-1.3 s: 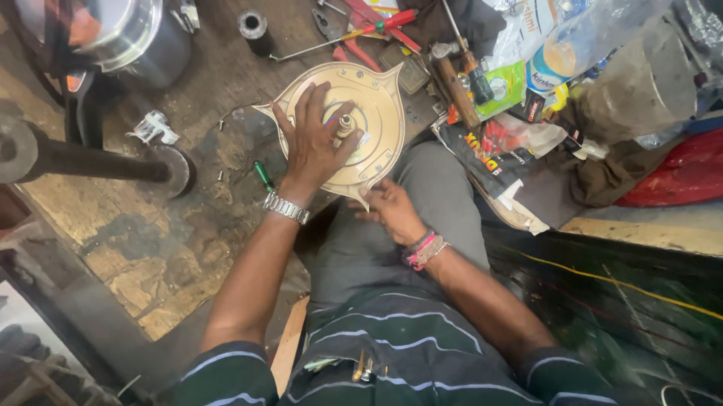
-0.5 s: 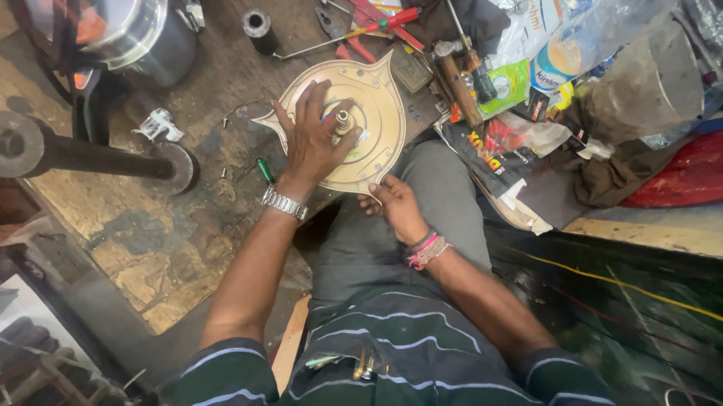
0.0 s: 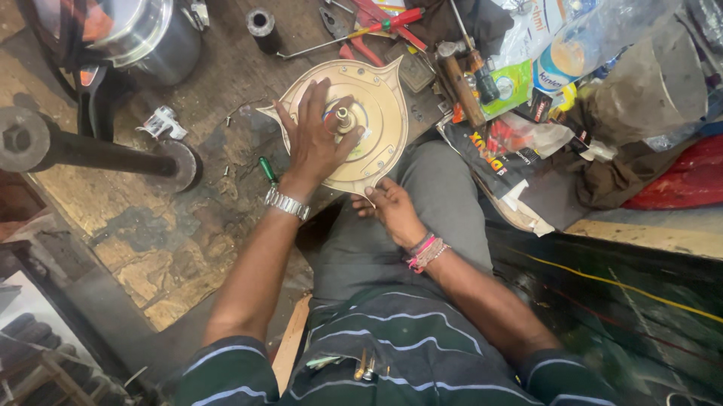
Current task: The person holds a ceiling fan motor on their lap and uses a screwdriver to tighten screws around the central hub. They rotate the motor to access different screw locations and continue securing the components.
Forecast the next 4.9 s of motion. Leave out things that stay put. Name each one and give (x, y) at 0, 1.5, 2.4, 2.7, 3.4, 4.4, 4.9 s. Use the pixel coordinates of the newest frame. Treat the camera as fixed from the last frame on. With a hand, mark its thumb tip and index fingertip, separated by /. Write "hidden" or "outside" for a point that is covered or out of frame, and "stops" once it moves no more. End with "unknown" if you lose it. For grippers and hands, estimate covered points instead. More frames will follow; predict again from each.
left hand: (361, 132)/(349, 99) (283, 116)/(287, 110) (282, 118)/(288, 114) (283, 119)/(289, 115) (261, 117)/(273, 115) stops
right hand: (369, 190)/(362, 186) (339, 126)/(334, 113) (320, 95)/(325, 95) (321, 107)/(320, 111) (319, 95)/(324, 99) (375, 112)/(377, 86) (344, 139)/(338, 118)

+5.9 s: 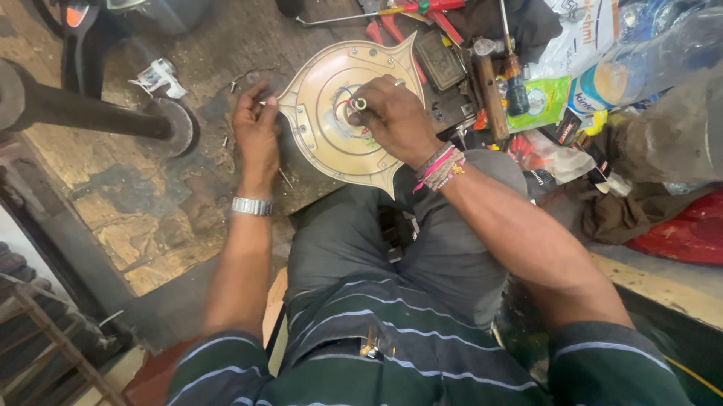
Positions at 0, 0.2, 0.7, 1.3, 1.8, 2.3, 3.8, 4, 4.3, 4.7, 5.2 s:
left hand: (274, 101)/(266, 85) (273, 104)/(271, 93) (275, 144)/(276, 135) (295, 94)/(295, 88) (313, 101)/(307, 86) (314, 92)/(299, 76) (310, 106)/(298, 79) (311, 109)/(297, 77) (310, 110)/(294, 76) (309, 107)/(299, 83) (306, 105)/(295, 78)
right hand: (357, 118)/(357, 102) (358, 118)/(358, 102) (358, 119)/(358, 102) (354, 126)/(354, 106) (431, 158)/(433, 128) (436, 131)/(435, 111) (436, 134)/(439, 115) (434, 145)/(441, 125) (429, 136)/(434, 135) (430, 129)/(433, 130) (420, 127)/(433, 122)

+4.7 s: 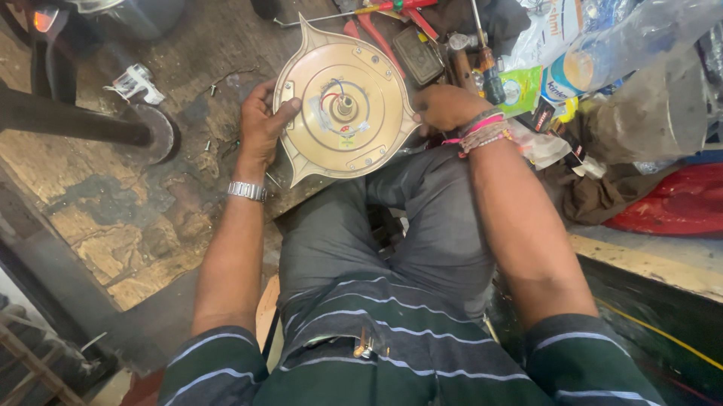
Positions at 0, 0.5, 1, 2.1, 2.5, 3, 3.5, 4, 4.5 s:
long red-handled screwdriver: (361, 10) (361, 10) (361, 10) (465, 13) (504, 14) (445, 38) (487, 94) (486, 105) (487, 106)
black and orange handled screwdriver: (487, 51) (487, 51) (487, 51) (491, 15) (493, 0) (314, 97) (217, 163) (220, 153) (223, 149)
left hand: (298, 101)/(286, 78) (294, 99)/(282, 74) (289, 96)/(278, 72) (418, 160)/(417, 138) (438, 173)/(439, 160) (338, 134)/(324, 89) (228, 161)/(222, 152) (232, 147)/(223, 151) (236, 147)/(229, 144)
right hand: (418, 119)/(421, 120) (408, 119)/(420, 113) (408, 108)/(415, 102) outside (488, 47)/(513, 22) (454, 52)/(452, 43) (480, 91)/(484, 94) (470, 99)/(486, 108) (465, 106)/(476, 109)

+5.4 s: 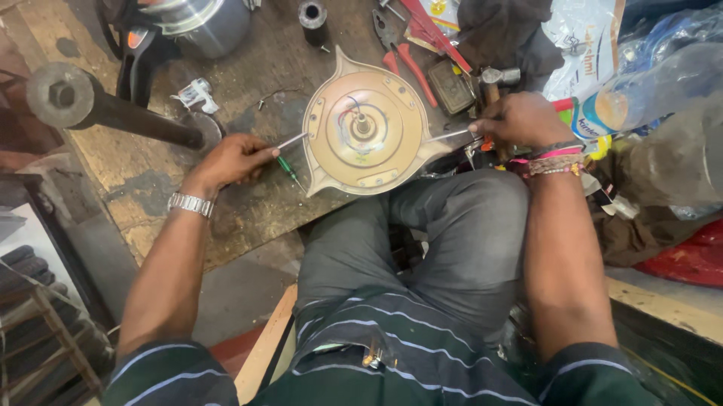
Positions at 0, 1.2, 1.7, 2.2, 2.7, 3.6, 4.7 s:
long red-handled screwdriver: (497, 124) (498, 98) (498, 97) (502, 106) (500, 103) (443, 110) (515, 129)
black and orange handled screwdriver: (260, 155) (281, 185) (287, 188) (282, 183) (273, 162) (278, 153) (278, 157)
left hand: (277, 154)/(274, 160) (298, 181)/(294, 176) (313, 183)/(311, 176) (304, 179)/(303, 176) (292, 161)/(293, 158) (299, 153)/(299, 141) (296, 151)/(294, 158)
right hand: (473, 130)/(485, 124) (452, 104)/(459, 97) (445, 100)/(460, 101) (448, 110)/(454, 110) (453, 108)/(460, 105) (415, 119)/(410, 80) (462, 134)/(467, 131)

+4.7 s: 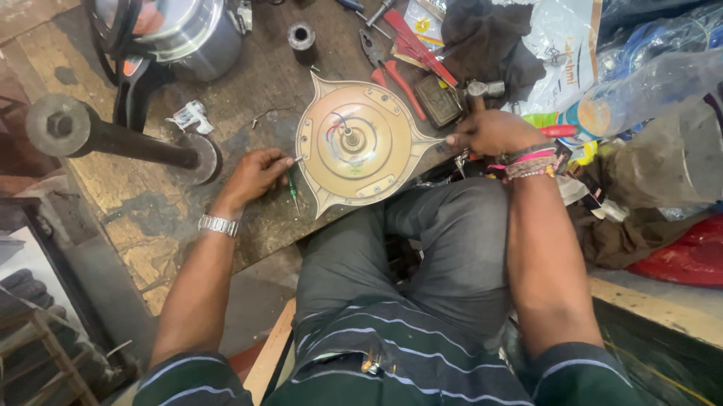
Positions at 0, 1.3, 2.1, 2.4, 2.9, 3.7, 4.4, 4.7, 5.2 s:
gold ceiling fan motor: (356, 143) (356, 138) (350, 144) (350, 144) (348, 136) (361, 126) (367, 120) (372, 115) (430, 93)
long red-handled screwdriver: (503, 135) (500, 84) (511, 70) (513, 71) (495, 78) stops
black and orange handled screwdriver: (273, 168) (239, 138) (330, 142) (457, 91) (467, 59) stops
left hand: (291, 162)/(289, 169) (294, 146)/(283, 138) (338, 150)/(347, 151) (434, 55)/(433, 51) (330, 203)/(324, 186) (301, 164)/(325, 150) (332, 174)/(331, 146) (331, 154)/(332, 146) (381, 100)/(374, 94)
right hand: (452, 141)/(457, 139) (435, 121)/(463, 113) (487, 61)/(488, 45) (495, 61)/(491, 44) (342, 142)/(333, 118) (379, 102)/(372, 103) (373, 101)/(367, 90) (397, 80)/(392, 76) (469, 52)/(464, 51)

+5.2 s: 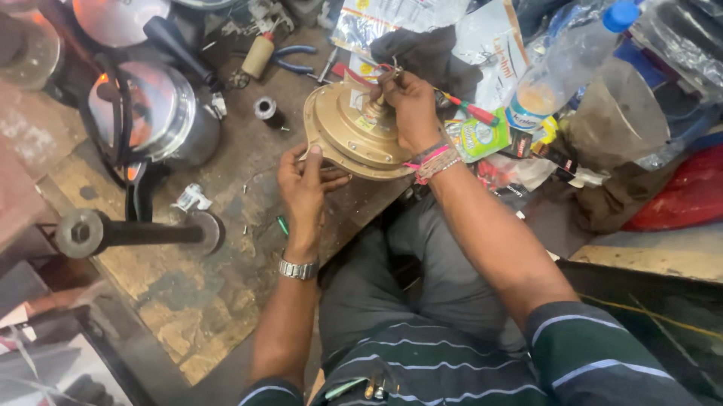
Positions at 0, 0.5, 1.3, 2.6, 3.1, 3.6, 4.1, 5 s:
gold ceiling fan motor: (361, 126) (368, 117) (368, 115) (347, 142) (345, 145) (345, 148) (340, 149) (328, 165)
left hand: (314, 148)/(312, 144) (319, 138)/(316, 135) (327, 150)/(321, 146) (309, 170)/(291, 143) (304, 174)/(287, 150) (300, 180)/(302, 164) (305, 185)/(298, 165) (303, 215)/(284, 190)
right hand: (384, 81)/(379, 82) (387, 71)/(382, 75) (383, 71)/(378, 72) (361, 94)/(355, 95) (353, 98)/(348, 99) (351, 104)/(349, 106) (347, 104)/(343, 105) (323, 166)/(313, 154)

